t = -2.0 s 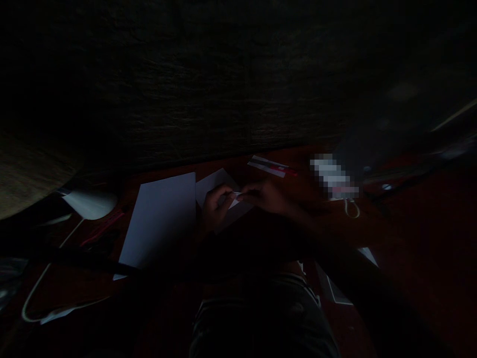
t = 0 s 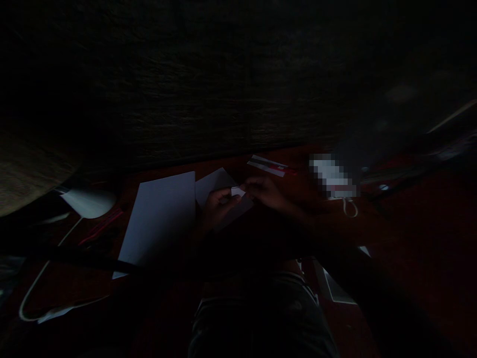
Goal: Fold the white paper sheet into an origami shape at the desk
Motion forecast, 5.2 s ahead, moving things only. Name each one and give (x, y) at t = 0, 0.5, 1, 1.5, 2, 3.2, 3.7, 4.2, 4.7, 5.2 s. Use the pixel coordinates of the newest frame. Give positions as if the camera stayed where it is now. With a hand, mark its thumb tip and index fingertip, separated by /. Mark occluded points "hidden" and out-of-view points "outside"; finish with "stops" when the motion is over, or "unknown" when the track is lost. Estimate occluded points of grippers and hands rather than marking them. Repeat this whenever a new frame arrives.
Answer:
left hand: (243, 197)/(241, 199) (242, 196)/(238, 199) (240, 193)/(234, 198) (239, 196)/(234, 202) (236, 191)/(235, 193) (236, 194)/(236, 194) (234, 191)/(233, 194) (235, 196)/(231, 200) (236, 197)/(232, 201) (233, 192)/(228, 200)

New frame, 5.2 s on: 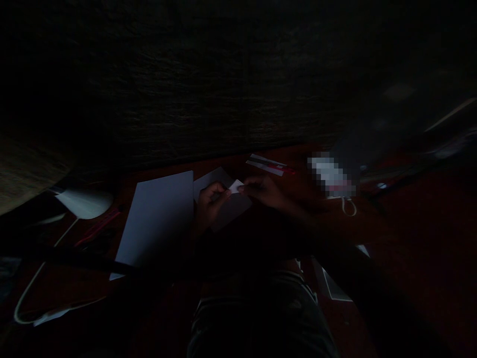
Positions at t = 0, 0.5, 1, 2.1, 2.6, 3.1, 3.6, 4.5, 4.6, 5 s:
small folded white paper: (236, 187) (234, 202) (236, 196) (237, 194) (233, 197) (237, 194) (239, 185) (236, 187) stops
left hand: (231, 191)/(226, 199) (236, 194)/(225, 206) (236, 194)/(233, 200) (235, 195)/(226, 199) (234, 194)/(224, 200) (234, 192)/(234, 185) (238, 194)/(235, 189) stops
right hand: (236, 190)/(241, 195) (233, 203)/(237, 204) (235, 201)/(239, 203) (234, 199)/(238, 200) (234, 194)/(242, 199) (238, 184)/(238, 186) (235, 195)/(236, 180) (235, 201)/(232, 186) (235, 199)/(232, 183) (241, 189)/(237, 186)

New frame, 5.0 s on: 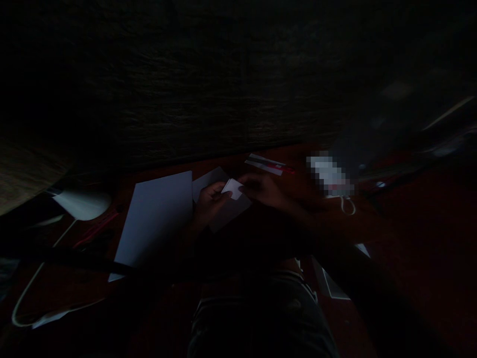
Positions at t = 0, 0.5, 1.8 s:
right hand: (240, 189)/(236, 186) (241, 183)/(237, 181) (235, 202)/(238, 197)

